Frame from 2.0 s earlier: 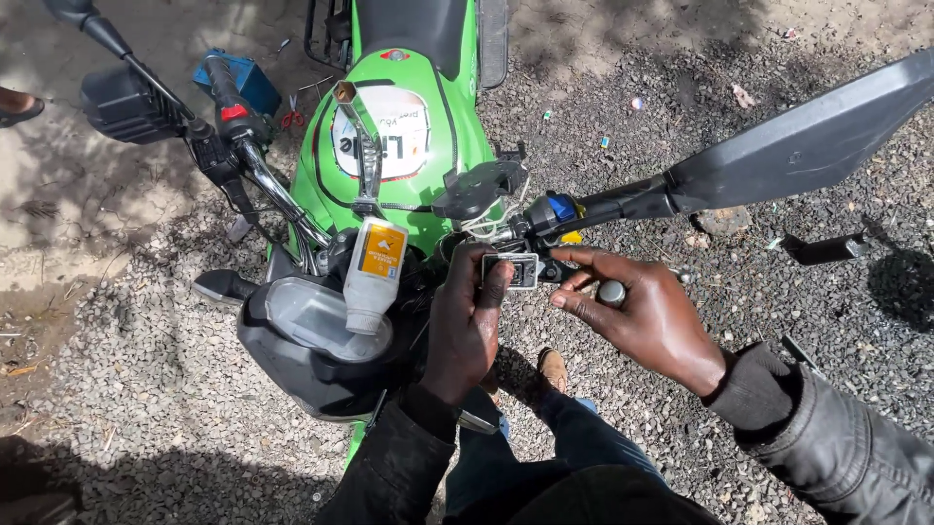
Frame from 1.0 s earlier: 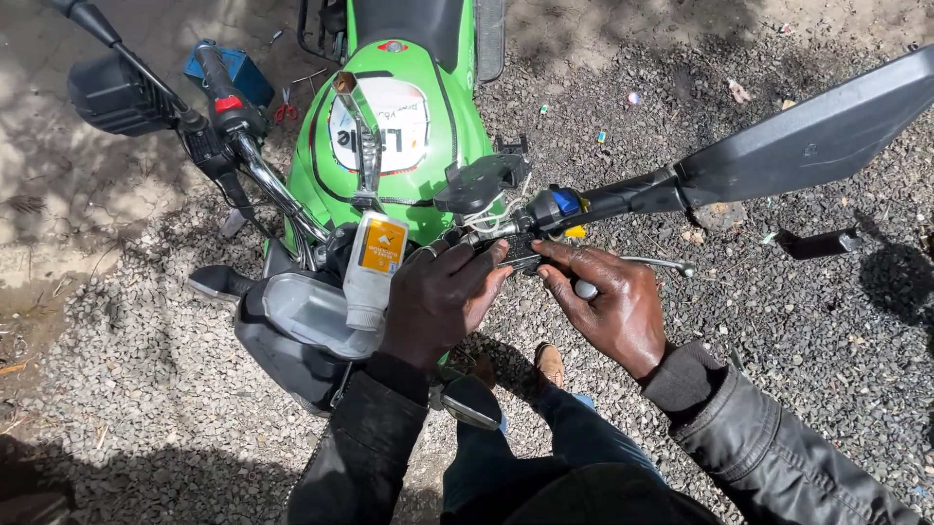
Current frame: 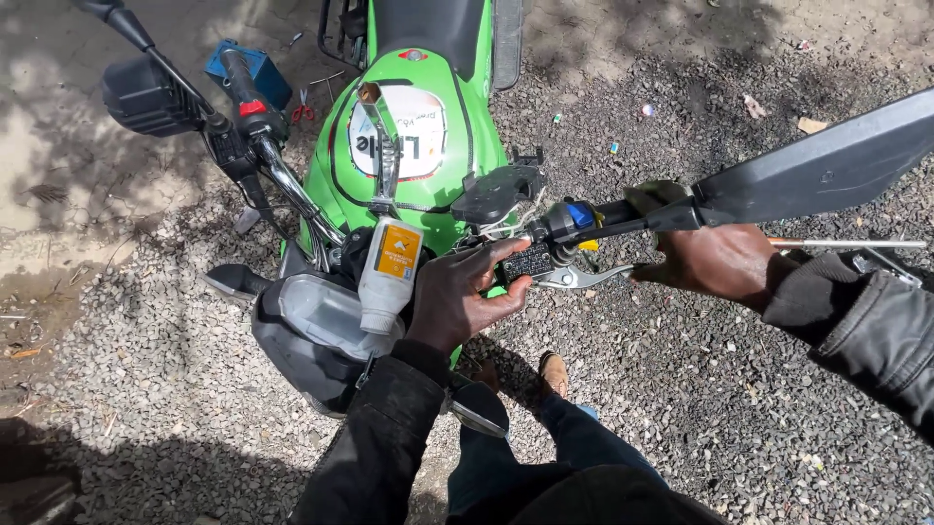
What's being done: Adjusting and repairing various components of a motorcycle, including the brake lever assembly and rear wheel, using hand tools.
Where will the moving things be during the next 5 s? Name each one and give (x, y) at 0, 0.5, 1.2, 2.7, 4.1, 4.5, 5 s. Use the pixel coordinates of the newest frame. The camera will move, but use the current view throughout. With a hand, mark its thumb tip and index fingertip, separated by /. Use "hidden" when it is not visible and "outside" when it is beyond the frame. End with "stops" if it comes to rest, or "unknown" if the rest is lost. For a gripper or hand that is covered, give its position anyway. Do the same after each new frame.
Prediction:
right hand: (642, 273)/(636, 179) (639, 277)/(624, 194) (605, 252)/(629, 222) (635, 282)/(650, 249) (620, 268)/(635, 235) (618, 269)/(637, 236) (628, 256)/(643, 222)

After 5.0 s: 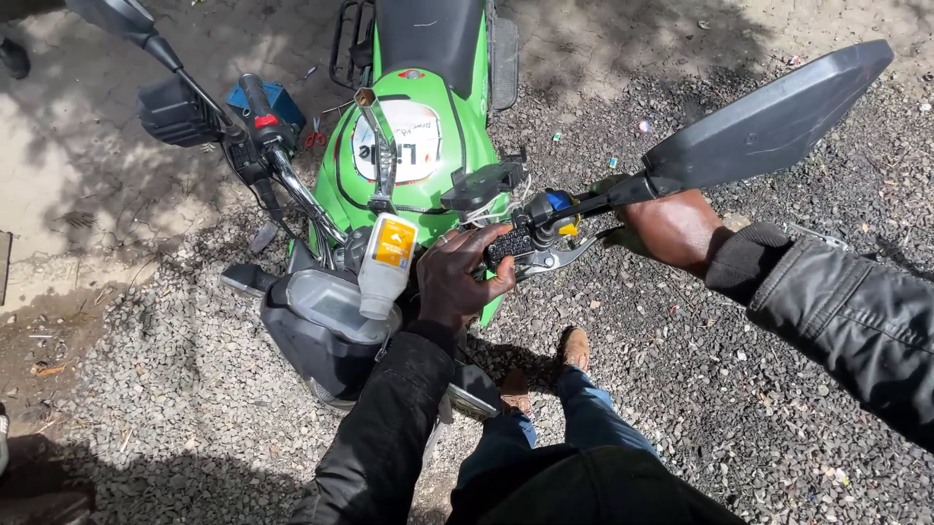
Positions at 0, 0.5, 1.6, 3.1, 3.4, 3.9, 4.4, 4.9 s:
silver brake lever: (574, 254) (579, 243) (578, 239) (574, 243) (570, 240) (574, 249) (567, 233) (574, 245)
right hand: (616, 243)/(629, 210) (612, 249)/(620, 211) (611, 263)/(619, 217) (608, 242)/(609, 195) (611, 268)/(619, 228) (612, 254)/(622, 220) (603, 234)/(610, 208) (608, 238)/(613, 205)

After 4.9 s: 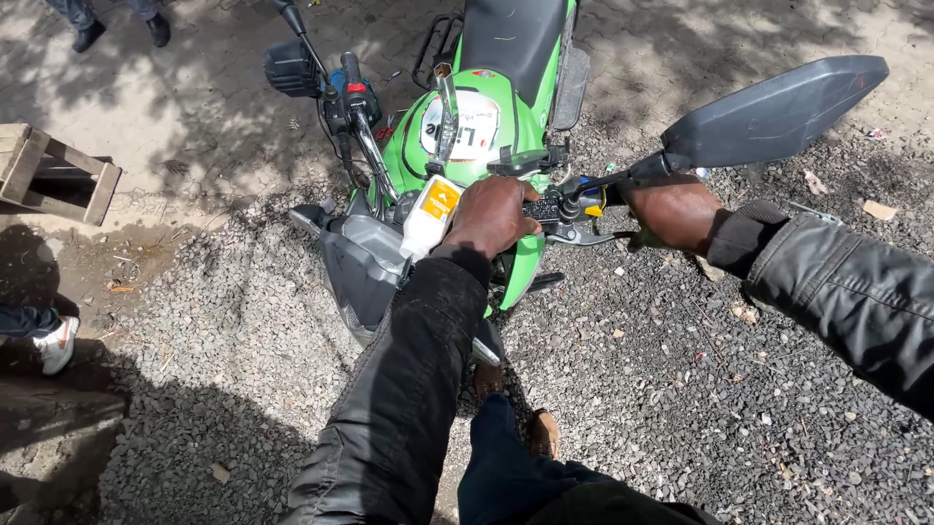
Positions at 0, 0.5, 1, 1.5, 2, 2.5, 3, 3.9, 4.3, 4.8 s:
right hand: (634, 236)/(644, 206) (634, 255)/(647, 226) (628, 229)/(636, 204) (636, 245)/(639, 204) (632, 233)/(645, 212) (638, 250)/(652, 222) (635, 253)/(644, 220) (632, 243)/(638, 208) (641, 247)/(648, 216) (634, 261)/(649, 225)

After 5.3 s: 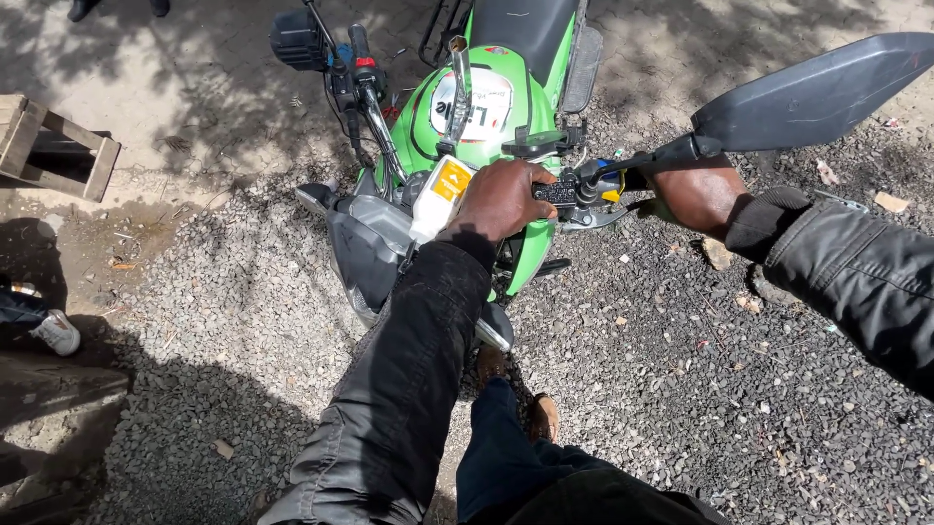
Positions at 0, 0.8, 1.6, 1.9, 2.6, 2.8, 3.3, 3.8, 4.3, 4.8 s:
right hand: (649, 206)/(657, 182) (643, 204)/(651, 187) (657, 237)/(648, 175) (661, 243)/(645, 172) (654, 222)/(669, 187) (653, 239)/(666, 204) (660, 211)/(665, 184) (653, 234)/(663, 206) (646, 228)/(663, 194) (650, 235)/(665, 208)

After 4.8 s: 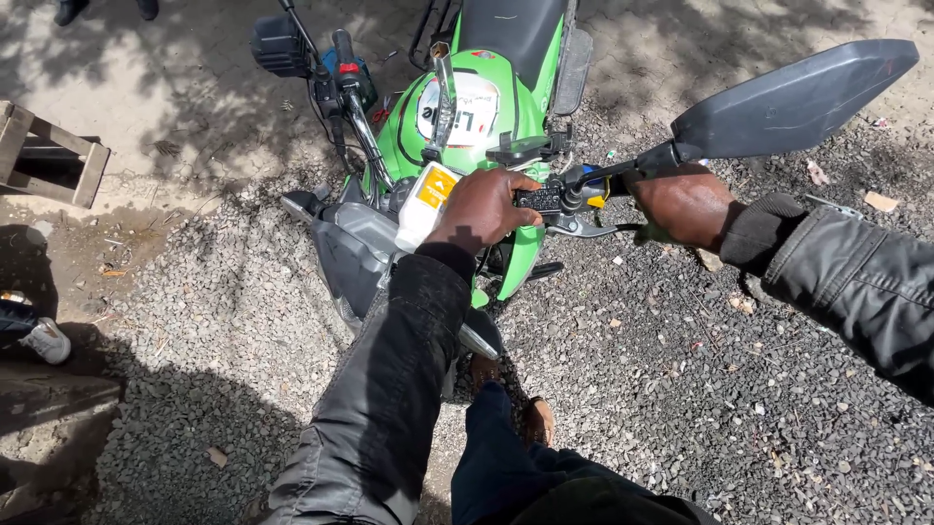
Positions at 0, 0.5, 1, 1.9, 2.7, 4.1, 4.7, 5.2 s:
right hand: (638, 237)/(652, 210) (639, 207)/(650, 202) (641, 201)/(653, 188) (638, 253)/(656, 219) (634, 255)/(653, 223) (635, 227)/(650, 198) (633, 216)/(648, 188) (628, 230)/(643, 193)

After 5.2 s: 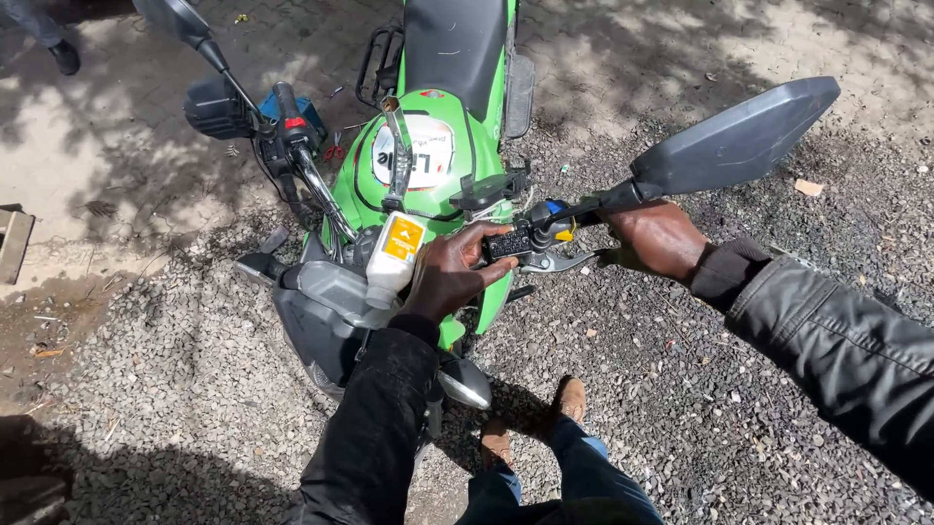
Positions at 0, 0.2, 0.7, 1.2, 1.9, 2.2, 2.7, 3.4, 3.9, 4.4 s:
red-handled screwdriver: hidden hidden (610, 337) (460, 285) (471, 225) stops
left hand: (509, 268)/(508, 237) (507, 269)/(507, 234) (564, 348)/(536, 297) (487, 274)/(483, 269) (513, 244)/(468, 237) (511, 237)/(483, 238) (508, 244)/(480, 245) stops
right hand: (595, 261)/(605, 224) (595, 258)/(619, 220) (593, 284)/(579, 269) (592, 294)/(605, 246) (609, 270)/(618, 221) (597, 250)/(616, 214) (604, 274)/(619, 229) (591, 272)/(617, 244) (598, 240)/(615, 211) (601, 290)/(612, 233)

